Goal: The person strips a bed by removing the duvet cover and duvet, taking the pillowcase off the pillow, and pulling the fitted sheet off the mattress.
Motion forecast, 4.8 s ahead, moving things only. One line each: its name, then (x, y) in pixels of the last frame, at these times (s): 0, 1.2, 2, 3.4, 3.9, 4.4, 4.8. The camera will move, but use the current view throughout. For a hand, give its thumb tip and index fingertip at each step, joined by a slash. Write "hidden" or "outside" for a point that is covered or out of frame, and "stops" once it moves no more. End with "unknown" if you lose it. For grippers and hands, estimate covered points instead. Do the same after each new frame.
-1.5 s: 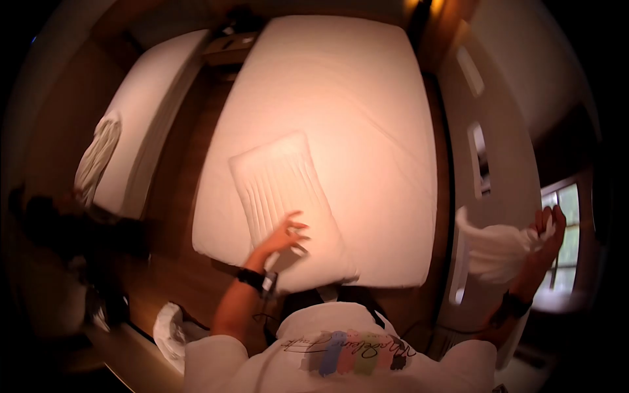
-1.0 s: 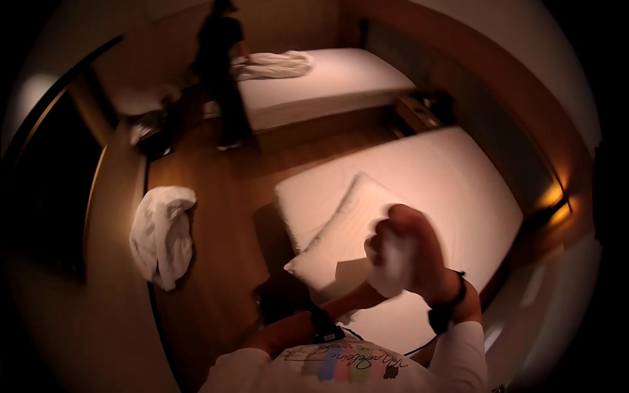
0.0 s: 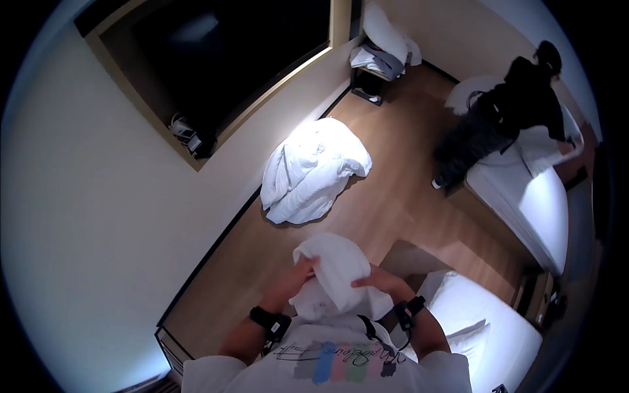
white quilted pillow: (466, 343) (466, 343) (466, 343) (417, 361) (406, 365) (411, 356) (433, 315)
left hand: (313, 254)/(319, 250) (320, 171)/(322, 175) (418, 341)/(416, 342) (470, 358)/(464, 355) (461, 354)/(457, 348) outside/(444, 388) outside
right hand: (352, 285)/(346, 264) (377, 257)/(376, 251) outside (385, 383)/(373, 380) outside (411, 340)/(400, 332) (478, 223)/(468, 217)

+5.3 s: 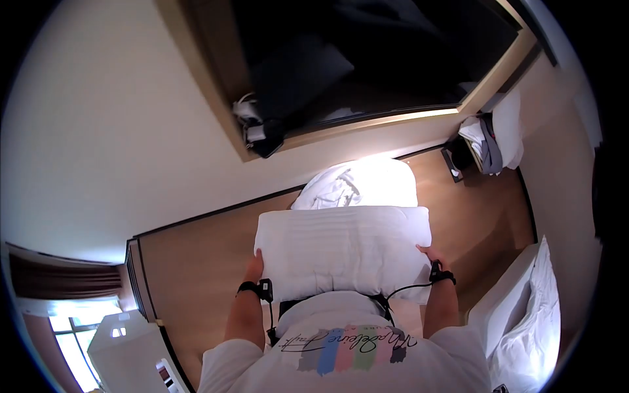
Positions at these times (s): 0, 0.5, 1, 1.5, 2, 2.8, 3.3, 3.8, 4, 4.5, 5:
white quilted pillow: (344, 252) (363, 185) (383, 239) stops
left hand: (259, 245)/(261, 256) (296, 194)/(288, 188) (356, 325)/(351, 326) (383, 351)/(378, 349) (378, 352)/(376, 348) (306, 372)/(304, 372) (323, 367)/(322, 365) outside/(326, 387) (349, 376)/(349, 374) (362, 362)/(358, 363) (356, 355)/(356, 354)
right hand: (417, 246)/(419, 244) (432, 178)/(430, 175) (351, 186)/(348, 190) (287, 280)/(287, 280) (264, 324)/(269, 321) outside outside/(268, 392) outside outside (266, 385)/(265, 384) (264, 381)/(263, 381)

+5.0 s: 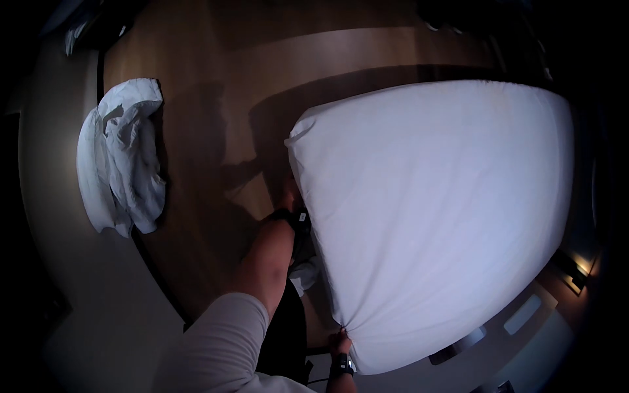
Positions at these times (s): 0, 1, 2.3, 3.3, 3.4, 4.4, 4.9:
white bed sheet: (432, 206) (488, 285) (449, 390) (431, 378) (428, 380) outside outside
left hand: (301, 173)/(304, 169) (275, 279)/(297, 280) (353, 263)/(370, 249) (329, 389)/(354, 381) (317, 370)/(322, 349) (161, 384)/(164, 373) (88, 344)/(90, 328)
right hand: (343, 328)/(341, 330) (321, 319)/(294, 308) outside outside outside outside outside

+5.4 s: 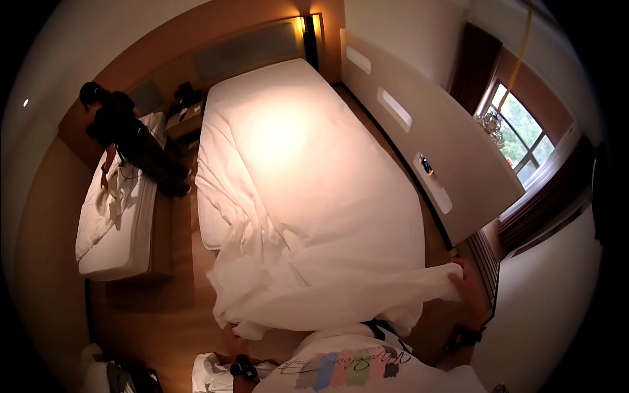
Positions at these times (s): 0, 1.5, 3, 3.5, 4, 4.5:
white bed sheet: (314, 231) (282, 162) (296, 260) outside outside outside
left hand: (249, 327)/(239, 320) (269, 194)/(259, 197) (268, 371)/(266, 373) unknown
right hand: (453, 274)/(454, 264) (339, 217)/(343, 219) (337, 251)/(339, 251) outside outside (338, 272)/(329, 266)

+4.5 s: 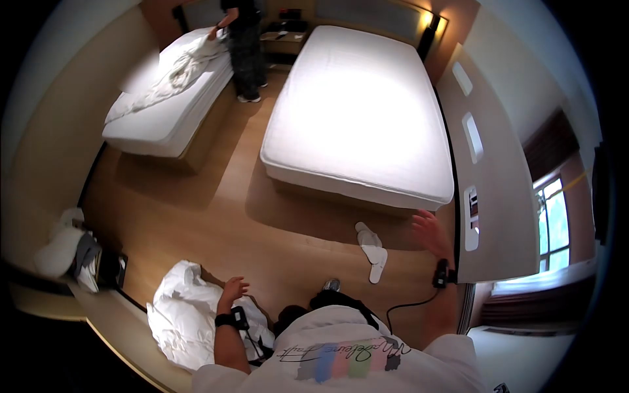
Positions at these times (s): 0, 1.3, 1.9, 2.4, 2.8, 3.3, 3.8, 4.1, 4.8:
left hand: (239, 279)/(244, 277) (278, 154)/(279, 140) (322, 172)/(317, 157) (376, 181)/(367, 171) (400, 153)/(394, 155) (424, 115)/(422, 118) (408, 113)/(406, 114) (449, 129)/(449, 130) (481, 142)/(481, 144)
right hand: (427, 219)/(418, 211) (342, 167)/(344, 159) (384, 156)/(383, 146) (452, 205)/(453, 208) (435, 291)/(431, 286) (514, 230)/(513, 226) (540, 196)/(538, 190) (552, 198)/(551, 194) (531, 165)/(530, 163)

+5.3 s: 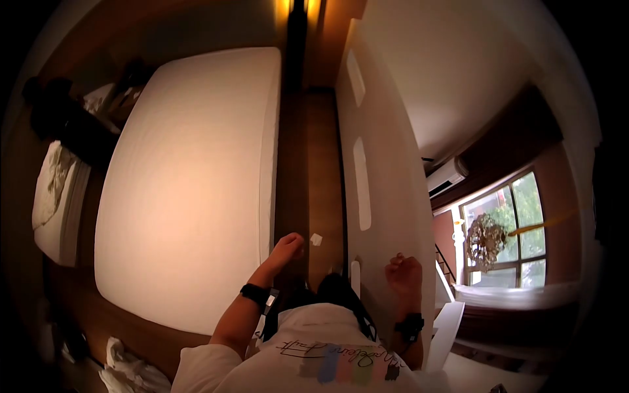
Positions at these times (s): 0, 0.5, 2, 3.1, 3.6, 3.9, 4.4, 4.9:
white mattress pad: (192, 187) (192, 187) (219, 206) (226, 199) (233, 185) (235, 180) (232, 200) (217, 240)
left hand: (299, 238)/(300, 245) (252, 234)/(254, 233) (253, 248)/(268, 250) (254, 271)/(260, 268) (265, 236)/(268, 238) (268, 252)/(274, 251) (278, 233)/(278, 231) (251, 219)/(254, 213)
right hand: (402, 259)/(401, 256) (353, 135)/(350, 134) (262, 147)/(270, 151) (269, 131)/(275, 131) (285, 105)/(291, 106) (287, 102)/(292, 104) (273, 121)/(276, 122) (246, 137)/(252, 139)

